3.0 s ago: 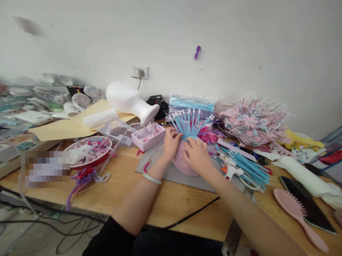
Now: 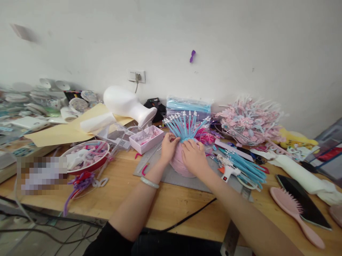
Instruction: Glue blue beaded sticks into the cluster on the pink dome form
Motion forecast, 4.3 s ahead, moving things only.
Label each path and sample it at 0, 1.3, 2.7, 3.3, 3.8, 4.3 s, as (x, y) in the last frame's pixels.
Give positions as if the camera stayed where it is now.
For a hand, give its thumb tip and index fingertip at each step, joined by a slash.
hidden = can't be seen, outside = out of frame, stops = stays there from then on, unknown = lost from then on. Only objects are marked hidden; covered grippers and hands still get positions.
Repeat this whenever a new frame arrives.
blue beaded stick: hidden hidden hidden hidden (251, 166) (258, 124)
left hand: (179, 138)/(175, 137) (179, 138)/(176, 138) (172, 134)/(175, 131) (171, 134)/(173, 135) (168, 131)/(169, 134) (161, 129)/(164, 132)
right hand: (183, 151)/(180, 146) (181, 151)/(180, 145) (218, 157)/(217, 158) (253, 173)/(255, 176) (255, 167)/(257, 170) (253, 141)/(257, 144)

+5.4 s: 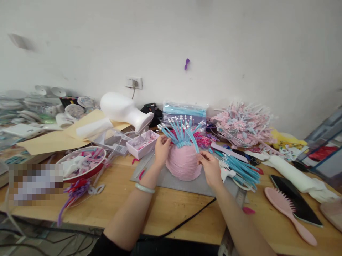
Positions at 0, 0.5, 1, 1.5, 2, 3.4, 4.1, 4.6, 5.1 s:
blue beaded stick: (192, 139) (193, 140) (191, 140) (190, 141) (188, 142) (167, 137) (167, 139) (166, 141) (165, 143)
left hand: (170, 139)/(168, 138) (172, 138)/(168, 138) (174, 138)/(173, 140) (176, 137)/(176, 141) (177, 138)/(177, 138) (174, 143)/(178, 140) (176, 141)/(176, 143) stops
right hand: (197, 154)/(197, 154) (197, 156)/(197, 156) (197, 156)/(197, 156) (197, 156)/(197, 157) (196, 157)/(196, 158) (179, 143)/(175, 143) (179, 141)/(178, 144) stops

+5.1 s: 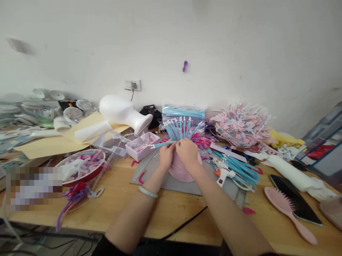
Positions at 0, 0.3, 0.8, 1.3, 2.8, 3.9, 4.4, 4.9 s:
left hand: (176, 143)/(178, 145) (176, 143)/(178, 144) (172, 142)/(173, 145) stops
right hand: (179, 143)/(179, 146) (179, 143)/(179, 146) (177, 148)/(174, 146) (178, 148)/(175, 150) (179, 147)/(176, 150) (176, 151)/(176, 152) (176, 149)/(175, 151) (174, 147)/(176, 148)

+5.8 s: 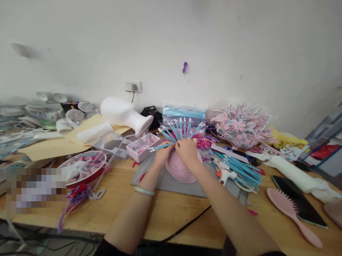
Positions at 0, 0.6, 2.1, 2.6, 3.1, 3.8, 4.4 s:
blue beaded stick: (162, 146) (163, 146) (166, 141) (166, 141) (166, 141) (167, 141) (168, 136)
left hand: (174, 145)/(174, 146) (174, 144)/(175, 146) (175, 146)/(175, 147) (176, 145)/(171, 150) (173, 141)/(172, 141) (175, 140)/(172, 144) (179, 137)/(177, 137)
right hand: (178, 144)/(177, 148) (178, 143)/(177, 148) (179, 152)/(177, 152) (178, 151)/(177, 154) (178, 153)/(177, 154) stops

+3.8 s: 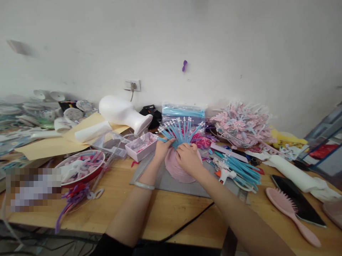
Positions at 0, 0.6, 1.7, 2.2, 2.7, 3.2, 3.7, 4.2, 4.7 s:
blue beaded stick: (166, 141) (167, 135) (175, 136) (163, 141) stops
left hand: (174, 139)/(171, 143) (178, 136)/(176, 136) (179, 127)/(173, 133) (165, 138)/(160, 138) (171, 144)/(169, 150) (174, 145)/(169, 151) stops
right hand: (177, 153)/(177, 155) (177, 154)/(176, 155) (178, 154)/(175, 154) (177, 154)/(176, 155) (178, 154)/(176, 154) (177, 155)/(175, 154) (177, 154)/(175, 154) (173, 140)/(174, 142) (180, 136)/(181, 141)

